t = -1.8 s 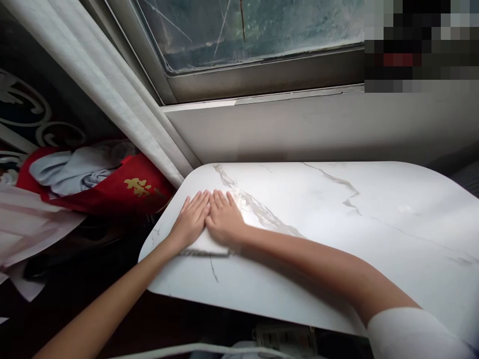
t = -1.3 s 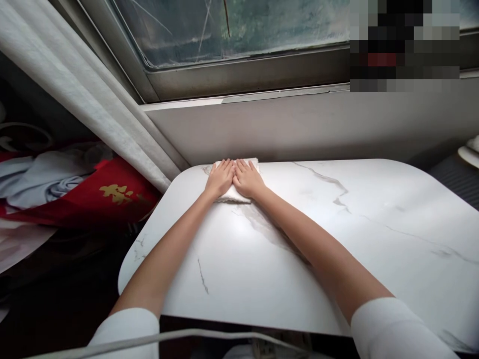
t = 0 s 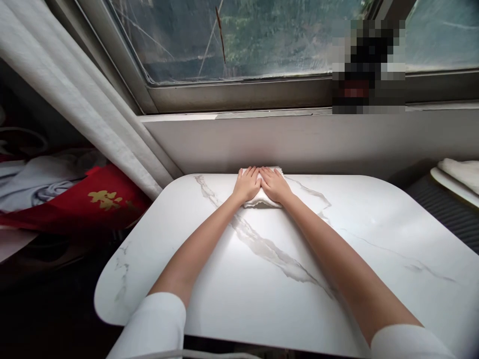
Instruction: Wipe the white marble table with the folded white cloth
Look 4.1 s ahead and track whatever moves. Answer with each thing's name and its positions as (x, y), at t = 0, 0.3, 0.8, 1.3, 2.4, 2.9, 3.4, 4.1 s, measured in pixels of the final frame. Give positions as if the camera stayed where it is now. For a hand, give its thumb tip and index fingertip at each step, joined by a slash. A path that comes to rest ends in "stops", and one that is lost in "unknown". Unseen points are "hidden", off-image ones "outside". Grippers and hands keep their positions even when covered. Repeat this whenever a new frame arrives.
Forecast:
folded white cloth: (260, 187) (271, 216) (318, 308) (291, 190) (358, 212) (384, 222) (476, 312) (374, 202)
left hand: (259, 178)/(259, 170) (268, 202)/(266, 188) (316, 283)/(308, 247) (289, 180)/(286, 170) (358, 201)/(349, 185) (382, 210)/(368, 191) outside/(461, 257) (374, 194)/(364, 178)
right hand: (262, 180)/(259, 170) (271, 205)/(266, 190) (314, 288)/(305, 252) (293, 181)/(286, 172) (360, 199)/(345, 184) (384, 209)/(367, 193) outside/(457, 258) (378, 194)/(365, 182)

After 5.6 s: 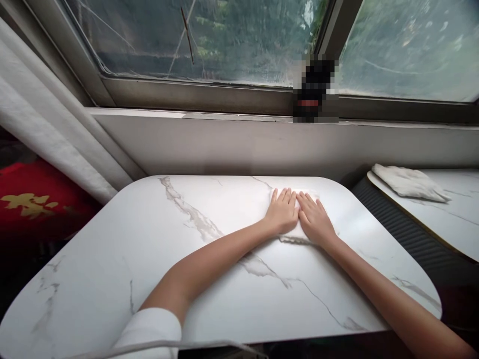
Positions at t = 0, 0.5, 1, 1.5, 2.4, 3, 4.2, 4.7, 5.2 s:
folded white cloth: (298, 218) (287, 308) (247, 194) (245, 224) (198, 198) (124, 263) (153, 207) (158, 301) (216, 192)
left hand: (299, 206)/(295, 192) (291, 284)/(289, 251) (244, 179)/(247, 175) (243, 205)/(246, 194) (196, 183)/(204, 176) (126, 236)/(145, 217) (148, 194)/(160, 184) (158, 273)/(171, 242) (213, 184)/(215, 173)
right hand: (301, 209)/(295, 195) (291, 296)/(284, 260) (246, 186)/(247, 176) (243, 212)/(245, 195) (197, 188)/(203, 175) (114, 252)/(135, 220) (148, 199)/(156, 184) (153, 297)/(162, 250) (214, 185)/(214, 174)

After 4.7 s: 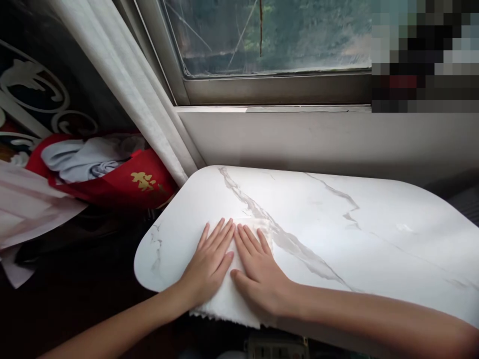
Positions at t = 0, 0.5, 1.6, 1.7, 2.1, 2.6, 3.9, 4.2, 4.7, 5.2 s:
folded white cloth: (233, 273) (269, 185) (306, 251) (305, 222) (313, 194) (447, 343) outside (461, 258) (426, 217) (463, 334)
left hand: (230, 249)/(238, 225) (267, 177)/(268, 166) (305, 230)/(308, 213) (305, 206)/(305, 193) (312, 182)/(311, 173) (461, 340)/(423, 277) outside (471, 245)/(455, 221) (429, 206)/(418, 189) (476, 329)/(459, 279)
right hand: (230, 269)/(232, 231) (269, 177)/(268, 167) (305, 239)/(303, 214) (306, 210)/(303, 193) (316, 186)/(311, 174) (438, 327)/(435, 285) outside (472, 243)/(447, 220) (432, 206)/(413, 190) (469, 324)/(468, 282)

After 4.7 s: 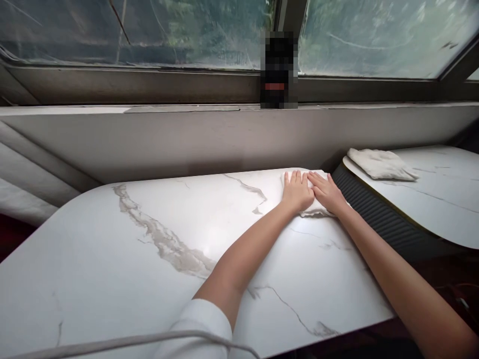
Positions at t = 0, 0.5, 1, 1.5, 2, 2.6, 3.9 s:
folded white cloth: (312, 194) (320, 294) (258, 198) (251, 239) (206, 249) (190, 217) (73, 291)
left hand: (310, 186)/(305, 173) (324, 287)/(318, 247) (254, 189)/(254, 177) (250, 227)/(252, 206) (202, 227)/(210, 209) (186, 202)/(192, 188) (75, 264)/(97, 235)
right hand: (314, 185)/(304, 174) (324, 282)/(319, 249) (259, 188)/(254, 176) (254, 226)/(256, 206) (201, 242)/(206, 214) (185, 212)/(191, 192) (54, 286)/(83, 242)

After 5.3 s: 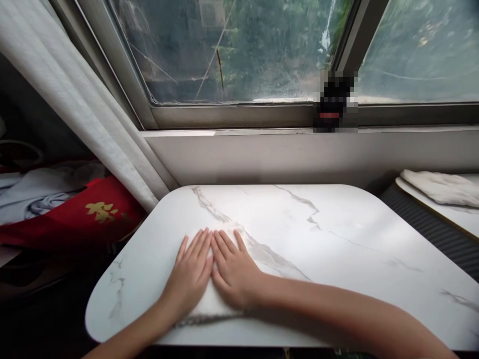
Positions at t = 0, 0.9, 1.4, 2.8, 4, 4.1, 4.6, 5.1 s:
folded white cloth: (211, 276) (251, 207) (304, 307) (414, 293) (395, 287) (375, 257) (330, 208) (334, 310)
left hand: (209, 258)/(216, 233) (250, 197)/(251, 187) (303, 288)/(301, 253) (420, 271)/(396, 243) (399, 267)/(387, 241) (376, 240)/(368, 222) (327, 196)/(323, 187) (338, 297)/(334, 262)
right hand: (211, 269)/(209, 239) (253, 198)/(252, 187) (301, 293)/(288, 258) (415, 270)/(395, 243) (397, 268)/(387, 239) (376, 240)/(366, 220) (330, 197)/(323, 188) (336, 304)/(332, 268)

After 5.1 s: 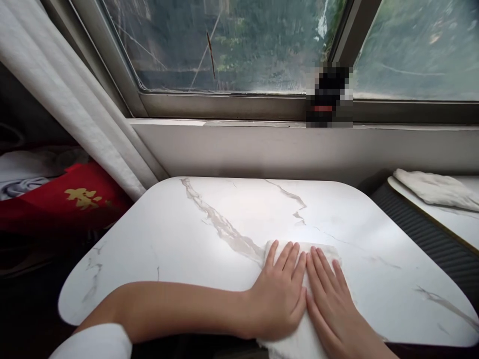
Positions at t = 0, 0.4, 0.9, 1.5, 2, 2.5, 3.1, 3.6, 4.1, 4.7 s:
folded white cloth: (305, 302) (274, 228) (265, 209) (230, 247) (227, 199) (171, 286) (185, 195) (147, 252) (185, 209) (241, 281)
left hand: (310, 290)/(311, 256) (274, 209)/(276, 198) (264, 195)/(266, 187) (234, 226)/(239, 211) (228, 186)/(231, 180) (179, 257)/(194, 235) (185, 183)/(190, 176) (147, 234)/(161, 216) (182, 197)/(189, 187) (236, 262)/(241, 235)
right hand: (310, 297)/(307, 261) (274, 216)/(275, 200) (266, 201)/(267, 188) (229, 236)/(232, 213) (227, 193)/(230, 180) (168, 287)/(180, 240) (183, 186)/(190, 175) (145, 242)/(155, 217) (184, 196)/(186, 186) (239, 267)/(235, 236)

